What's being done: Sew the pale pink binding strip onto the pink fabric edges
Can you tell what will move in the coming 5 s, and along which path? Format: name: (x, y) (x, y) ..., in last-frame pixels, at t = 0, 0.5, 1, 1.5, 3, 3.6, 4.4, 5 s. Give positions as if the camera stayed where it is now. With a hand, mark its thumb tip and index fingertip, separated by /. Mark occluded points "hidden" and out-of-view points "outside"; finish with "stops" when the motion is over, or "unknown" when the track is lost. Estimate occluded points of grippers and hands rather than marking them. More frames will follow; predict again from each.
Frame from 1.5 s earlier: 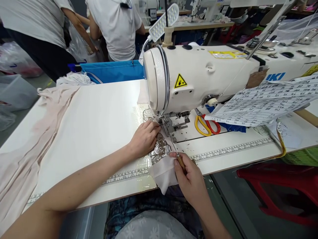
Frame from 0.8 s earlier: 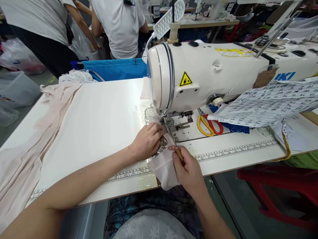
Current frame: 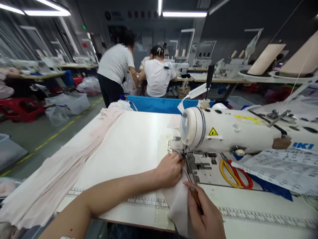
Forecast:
wooden-handled awl: (194, 193) (200, 200) (191, 176) (192, 177) (192, 175) (193, 173) (190, 171) (210, 226)
pale pink fabric piece: (178, 197) (179, 192) (178, 179) (179, 180) (179, 179) (178, 178) (178, 178) (188, 205)
left hand: (182, 170)/(183, 164) (177, 158)/(181, 160) (180, 157)/(183, 160) (181, 157)/(183, 161) (179, 157)/(180, 158) (174, 156)/(180, 157) (180, 159)/(182, 161) (181, 173)/(186, 166)
right hand: (189, 193)/(184, 183) (194, 203)/(188, 191) (195, 181)/(189, 173) (194, 180)/(190, 173) (196, 178)/(190, 171) (197, 177)/(191, 172) (194, 178)/(190, 171) (215, 235)/(205, 218)

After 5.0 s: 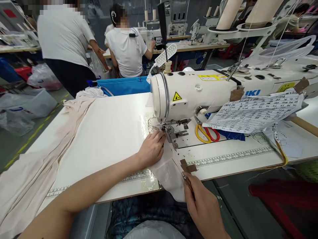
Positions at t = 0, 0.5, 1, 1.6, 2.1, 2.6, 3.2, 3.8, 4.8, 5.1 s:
wooden-handled awl: (186, 179) (181, 174) (178, 170) (175, 166) (172, 159) (171, 161) (174, 164) (189, 165) (189, 162) (177, 158)
pale pink fabric piece: (169, 169) (169, 169) (168, 165) (168, 162) (167, 158) (162, 155) (156, 135) (153, 130) (151, 124) (150, 120)
left hand: (162, 146)/(167, 139) (161, 145)/(167, 137) (163, 148)/(167, 139) (165, 153)/(168, 142) (164, 150)/(167, 139) (159, 141)/(164, 135) (169, 153)/(168, 144) (166, 154)/(168, 143) (167, 151)/(167, 140) (165, 147)/(166, 138)
right hand: (189, 184)/(182, 174) (185, 180)/(177, 170) (182, 174)/(175, 166) (179, 170)/(173, 163) (178, 164)/(171, 158) (175, 163)/(169, 157) (177, 167)/(172, 161) (188, 167)/(183, 161) (186, 164)/(186, 153) (175, 158)/(171, 152)

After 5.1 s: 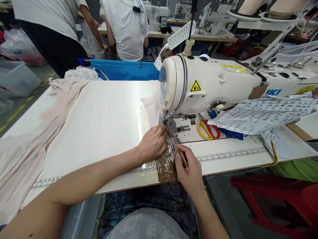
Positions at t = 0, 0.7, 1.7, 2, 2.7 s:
wooden-handled awl: (181, 154) (168, 143) (166, 148) (164, 150) (159, 153)
pale pink fabric piece: (153, 112) (153, 110) (148, 105) stops
pale pink fabric piece: hidden hidden (22, 148) (25, 155) (18, 158)
left hand: (166, 141)/(167, 131) (164, 138)/(166, 132) (46, 156)/(53, 149) (4, 167)/(14, 173) outside/(5, 168)
right hand: (178, 153)/(174, 147) (168, 147)/(165, 143) (167, 156)/(166, 141) unknown

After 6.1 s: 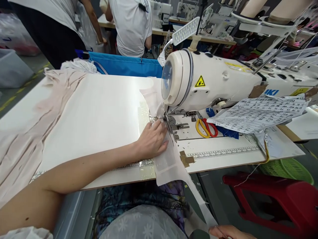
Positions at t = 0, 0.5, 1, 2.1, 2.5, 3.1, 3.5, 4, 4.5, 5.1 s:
wooden-handled awl: hidden hidden (208, 206) (191, 168) (183, 176) (186, 175) (186, 180) (188, 180) (201, 194) (189, 160)
pale pink fabric piece: (171, 166) (170, 159) (176, 159) (175, 151) (170, 154) (170, 156) (169, 157) (171, 154) (176, 162) (175, 156)
left hand: (168, 141)/(167, 130) (169, 143)/(168, 135) (170, 144)/(169, 135) (165, 135)/(165, 130) (163, 132)/(164, 128) (162, 129)/(165, 125) (166, 138)/(168, 131) (166, 140)/(168, 133) (164, 134)/(167, 129) (163, 123)/(163, 125)

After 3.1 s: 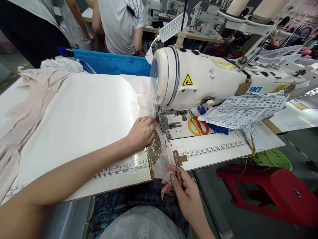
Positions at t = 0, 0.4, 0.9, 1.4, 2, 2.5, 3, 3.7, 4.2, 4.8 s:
wooden-handled awl: (178, 175) (179, 180) (180, 180) (193, 194) (181, 160) (164, 134) (165, 133) (177, 155) (184, 172) (194, 193)
pale pink fabric piece: (163, 157) (162, 158) (164, 155) (168, 162) (168, 156) (157, 143) (157, 142) (167, 154) (173, 166) (174, 167)
left hand: (154, 130)/(157, 125) (159, 138)/(160, 131) (158, 140)/(161, 133) (156, 135)/(160, 129) (155, 123)/(155, 125) (157, 122)/(155, 125) (156, 122)/(154, 124) (157, 128)/(160, 129) (157, 135)/(161, 130) (154, 137)/(160, 130)
right hand: (171, 173)/(165, 167) (172, 178)/(166, 175) (172, 177)/(167, 173) (181, 192)/(174, 185) (178, 161)/(172, 153) (167, 140)/(163, 133) (167, 139)/(163, 133) (178, 157)/(172, 153) unknown

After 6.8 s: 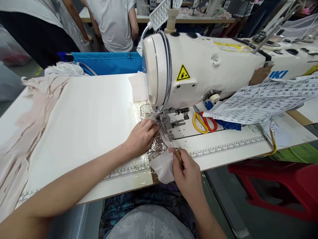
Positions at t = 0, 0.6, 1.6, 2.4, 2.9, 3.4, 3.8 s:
wooden-handled awl: (177, 153) (176, 149) (173, 153) (175, 146) (167, 135) stops
pale pink fabric piece: (163, 164) (163, 159) (162, 162) (159, 146) (155, 141) stops
left hand: (153, 131)/(161, 128) (155, 134)/(159, 128) (156, 133)/(157, 128) (156, 121)/(156, 125) stops
right hand: (176, 157)/(169, 153) (174, 150)/(168, 146) (164, 155)/(159, 152) (174, 149)/(170, 144) (170, 141)/(166, 134) stops

